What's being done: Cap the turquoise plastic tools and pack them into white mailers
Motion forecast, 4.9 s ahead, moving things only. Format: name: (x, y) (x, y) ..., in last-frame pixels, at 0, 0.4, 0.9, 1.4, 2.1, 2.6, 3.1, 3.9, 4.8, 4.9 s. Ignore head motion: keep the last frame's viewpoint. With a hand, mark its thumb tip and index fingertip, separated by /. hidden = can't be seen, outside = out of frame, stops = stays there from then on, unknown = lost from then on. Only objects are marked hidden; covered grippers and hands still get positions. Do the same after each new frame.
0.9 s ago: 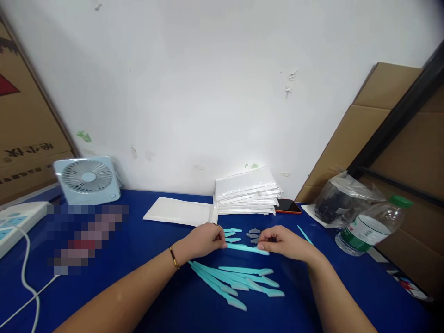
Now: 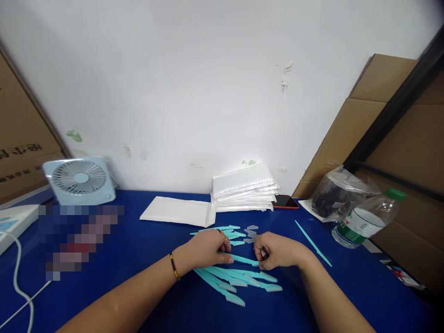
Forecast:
turquoise plastic tool: (254, 282) (254, 282) (254, 282) (254, 282) (254, 282) (254, 282) (238, 254) (225, 250) hidden hidden
turquoise plastic tool: hidden hidden hidden hidden (218, 275) (218, 275) (218, 275) (218, 275) (225, 240) hidden
left hand: (232, 261)/(229, 254) (219, 244)/(219, 237) (225, 265)/(220, 264) (230, 253)/(226, 244) (228, 267)/(223, 263) (225, 244)/(222, 237) (221, 251)/(222, 254) (221, 248)/(219, 247) (226, 248)/(224, 239) (227, 267)/(226, 249)
right hand: (264, 270)/(261, 265) (262, 248)/(263, 245) (261, 263)/(258, 261) (258, 245)/(259, 247) (250, 267)/(252, 261) (267, 269)/(264, 257) (263, 258)/(260, 258) (252, 250)/(254, 255) (249, 241)/(253, 243) (253, 236)/(253, 235)

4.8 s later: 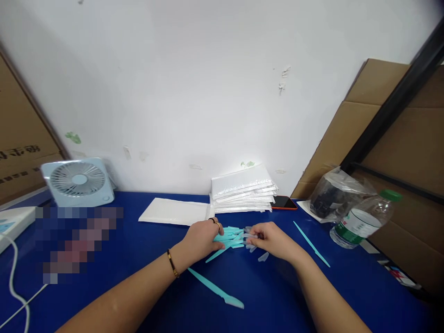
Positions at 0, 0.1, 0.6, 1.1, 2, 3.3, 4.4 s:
turquoise plastic tool: (216, 289) (216, 289) (227, 261) (230, 267) hidden hidden hidden
turquoise plastic tool: (216, 230) (216, 230) (216, 230) (216, 230) (222, 241) (227, 232) (231, 221)
turquoise plastic tool: hidden hidden hidden hidden hidden (226, 242) (224, 233)
clear plastic cap: hidden hidden hidden hidden (256, 227) (242, 227) (244, 222)
left hand: (225, 249)/(223, 240) (226, 268)/(224, 250) (227, 262)/(223, 261) (244, 289)/(241, 242) (220, 244)/(221, 241) (224, 228)/(222, 237) (221, 233)/(219, 234)
right hand: (248, 241)/(252, 243) (251, 237)/(252, 236) (247, 263)/(251, 268) (258, 227)/(250, 226) (261, 229)/(251, 226) (249, 230)/(239, 227) (248, 226)/(246, 227)

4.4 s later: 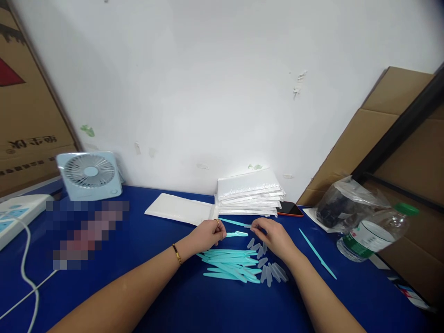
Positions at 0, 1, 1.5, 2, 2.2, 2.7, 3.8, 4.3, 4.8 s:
turquoise plastic tool: (229, 235) (230, 231) (236, 228) (236, 228) (236, 228) hidden hidden hidden hidden
turquoise plastic tool: hidden hidden (232, 252) (231, 238) (233, 237) (235, 231) (241, 237) stops
clear plastic cap: hidden hidden hidden (259, 237) (254, 236) (250, 232) (254, 241) stops
left hand: (226, 234)/(224, 236) (223, 233)/(224, 235) (229, 255)/(229, 250) (225, 237)/(223, 243) (225, 237)/(223, 242) (231, 234)/(232, 229) (228, 233)/(224, 234) stops
right hand: (254, 229)/(251, 230) (251, 236)/(247, 237) (256, 237)/(251, 235) (259, 238)/(259, 237) (258, 239)/(258, 238) (254, 233)/(253, 232) (260, 233)/(257, 235) stops

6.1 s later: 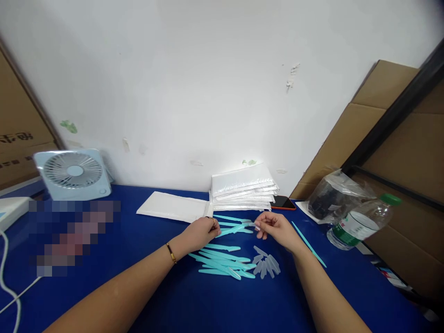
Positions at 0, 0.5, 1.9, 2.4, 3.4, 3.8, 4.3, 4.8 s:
turquoise plastic tool: (221, 247) (221, 247) (227, 238) (230, 229) hidden hidden hidden hidden
turquoise plastic tool: hidden hidden (224, 253) (224, 253) (228, 231) (229, 230) (232, 228) hidden
clear plastic cap: hidden hidden (249, 251) (249, 251) (248, 229) (247, 230) (248, 229) hidden
left hand: (221, 231)/(218, 236) (224, 225)/(218, 232) (224, 235)/(221, 239) (225, 236)/(227, 230) (219, 234)/(220, 235) (220, 232)/(221, 232) (226, 238)/(229, 232) (228, 254)/(224, 251)
right hand: (257, 223)/(257, 226) (255, 226)/(253, 222) (247, 240)/(245, 242) (250, 232)/(248, 231) (256, 232)/(253, 233) (253, 231)/(252, 229) (252, 228)/(251, 227) (263, 270)/(260, 265)

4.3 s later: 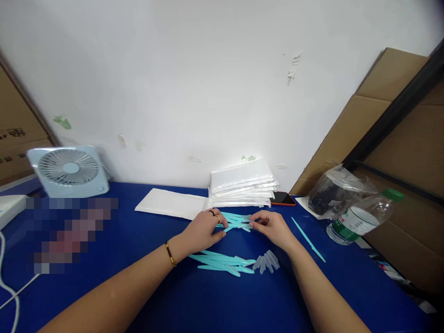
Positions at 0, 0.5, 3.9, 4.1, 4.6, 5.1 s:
turquoise plastic tool: hidden hidden (233, 258) (227, 238) (219, 230) (224, 228)
left hand: (225, 235)/(228, 228) (227, 250)/(222, 247) (239, 261)/(241, 243) (224, 240)/(222, 236) (210, 226)/(210, 234) (219, 231)/(221, 225)
right hand: (251, 224)/(250, 223) (262, 265)/(259, 260) (254, 257)/(251, 256) (248, 240)/(246, 237) (244, 229)/(238, 223) (238, 231)/(234, 227)

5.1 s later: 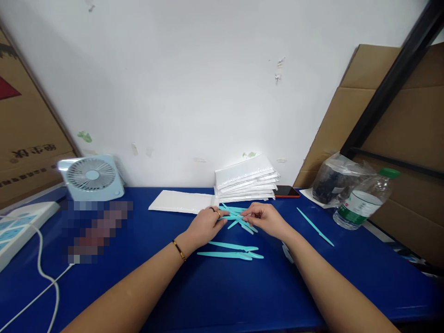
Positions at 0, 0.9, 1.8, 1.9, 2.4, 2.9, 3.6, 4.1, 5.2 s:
turquoise plastic tool: (234, 246) (231, 232) (233, 232) (234, 230) hidden hidden hidden hidden hidden
turquoise plastic tool: (225, 254) (225, 254) (225, 254) (225, 254) (230, 254) (231, 228) stops
clear plastic cap: hidden (257, 236) (253, 231) (248, 228) hidden hidden hidden hidden hidden
clear plastic cap: hidden hidden hidden hidden (284, 238) (261, 224) (250, 223) (252, 221) (244, 226)
left hand: (226, 220)/(228, 216) (222, 232)/(221, 235) (224, 231)/(224, 235) (226, 229)/(227, 232) (229, 257)/(229, 253) (227, 228)/(225, 233) stops
right hand: (244, 218)/(241, 216) (263, 238)/(260, 235) (258, 234)/(253, 234) (255, 231)/(250, 231) (292, 252)/(279, 241) (270, 232)/(263, 229) (256, 227)/(256, 226) (255, 222)/(255, 223) (249, 227)/(249, 234)

